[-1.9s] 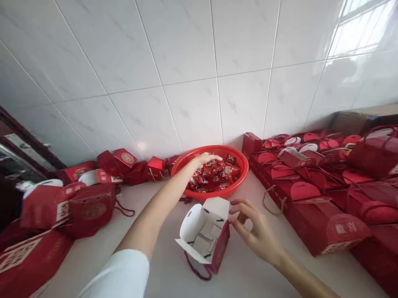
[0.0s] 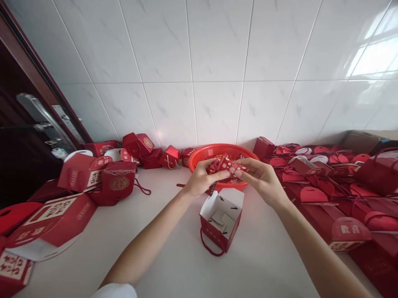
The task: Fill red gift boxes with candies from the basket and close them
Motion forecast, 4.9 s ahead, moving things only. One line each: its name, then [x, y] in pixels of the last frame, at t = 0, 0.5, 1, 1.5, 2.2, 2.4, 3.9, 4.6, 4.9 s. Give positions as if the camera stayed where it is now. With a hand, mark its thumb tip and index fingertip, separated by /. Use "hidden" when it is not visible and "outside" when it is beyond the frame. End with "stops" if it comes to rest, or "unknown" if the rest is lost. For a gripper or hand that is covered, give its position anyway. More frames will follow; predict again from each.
red gift box with cord handles: [221, 219] [221, 219] [221, 219] [221, 219] [221, 219] hidden [230, 231] [234, 223] [234, 224]
handful of red wrapped candies: [217, 170] [211, 174] [221, 187] [223, 225] [223, 225] [223, 225] [223, 225] hidden hidden
red polka-dot candy packet: [233, 168] [238, 165] [239, 164] [239, 165] [236, 173] [226, 200] [228, 225] hidden hidden
left hand: [233, 172]/[230, 170] [229, 177]/[227, 176] [236, 194]/[231, 190] [238, 193]/[235, 192] [212, 200]/[215, 203] unknown
right hand: [235, 172]/[232, 167] [239, 166]/[239, 163] [241, 166]/[241, 163] [241, 168]/[241, 164] [239, 176]/[237, 171] [229, 200]/[223, 198] [247, 242]/[243, 218] [245, 220]/[249, 196] [245, 220]/[250, 196]

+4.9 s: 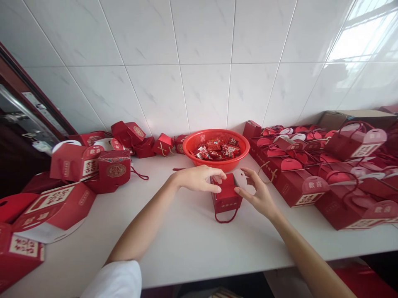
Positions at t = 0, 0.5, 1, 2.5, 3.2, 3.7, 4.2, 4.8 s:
red gift box with cord handles: [226, 192] [227, 192] [228, 191] [227, 193] [226, 190] [226, 188] [241, 184] [338, 137]
left hand: [220, 191]/[225, 181] [221, 197]/[232, 182] [228, 197]/[228, 178] [218, 179]/[221, 183] [229, 162]/[233, 151] [230, 181]/[243, 154] [238, 178]/[237, 158] [236, 179]/[239, 169]
right hand: [235, 187]/[239, 170] [237, 185]/[239, 175] [236, 187]/[233, 179] [240, 175]/[239, 166] [226, 168]/[230, 162] [231, 171]/[228, 162] [240, 158]/[237, 154] [342, 102]/[336, 97]

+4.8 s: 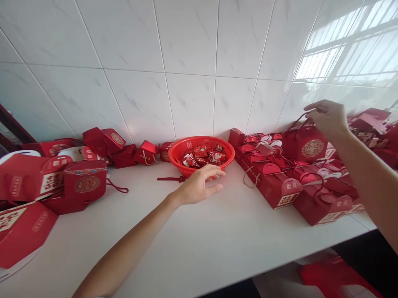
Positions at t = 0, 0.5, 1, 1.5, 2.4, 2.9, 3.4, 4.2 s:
red gift box with cord handles: [305, 145] [309, 147] [307, 150] [293, 150] stops
red gift box with cord handles: [85, 182] [85, 182] [85, 182] [85, 182] [85, 182] [137, 186] [188, 190] [206, 211]
left hand: [223, 186]/[225, 176] [223, 190]/[225, 183] [223, 195]/[227, 187] [222, 196]/[226, 190] [149, 152]/[151, 145] unknown
right hand: [306, 115]/[302, 111] [316, 127]/[309, 122] [314, 125]/[310, 122] [303, 130]/[302, 131] [213, 240]/[217, 247] [214, 223]/[213, 232] [213, 198]/[209, 181] [208, 212]/[213, 196]

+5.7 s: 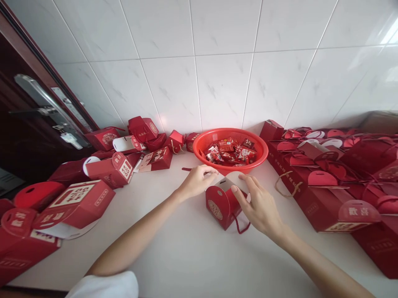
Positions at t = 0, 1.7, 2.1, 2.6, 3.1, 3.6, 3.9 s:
red gift box with cord handles: [225, 203] [229, 195] stops
right hand: [234, 186]/[236, 178] [258, 187]/[250, 175] [259, 179]/[255, 181] [259, 183]/[254, 186] [257, 172]/[250, 174] [226, 144]/[229, 145] [228, 145]/[230, 146]

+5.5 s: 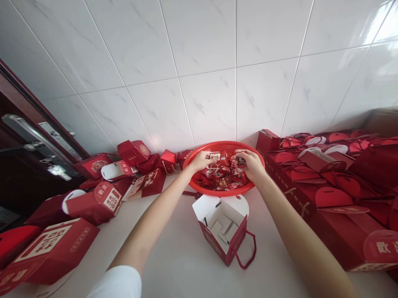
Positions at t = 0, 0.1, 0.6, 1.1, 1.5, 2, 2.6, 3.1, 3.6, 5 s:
right hand: [235, 154]/[237, 152] [234, 157]/[236, 153] [231, 160]/[234, 155] [227, 160]/[232, 157] [232, 157]/[237, 155] [235, 155]/[240, 153] [238, 155]/[241, 152] stops

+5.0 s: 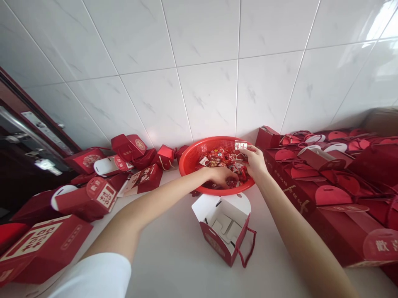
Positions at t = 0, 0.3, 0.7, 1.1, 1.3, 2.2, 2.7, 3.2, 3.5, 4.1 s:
left hand: [227, 191]/[237, 188] [226, 170]/[224, 166] [234, 160]/[222, 154] [227, 146]/[221, 154] [228, 147]/[220, 154] [225, 143]/[227, 151] [230, 184]/[235, 170] unknown
right hand: [238, 150]/[242, 148] [240, 150]/[244, 147] [240, 149]/[243, 148] [237, 148]/[242, 148] [236, 148]/[241, 149] [234, 150]/[238, 149] [242, 147]/[246, 147] [245, 144]/[247, 144] stops

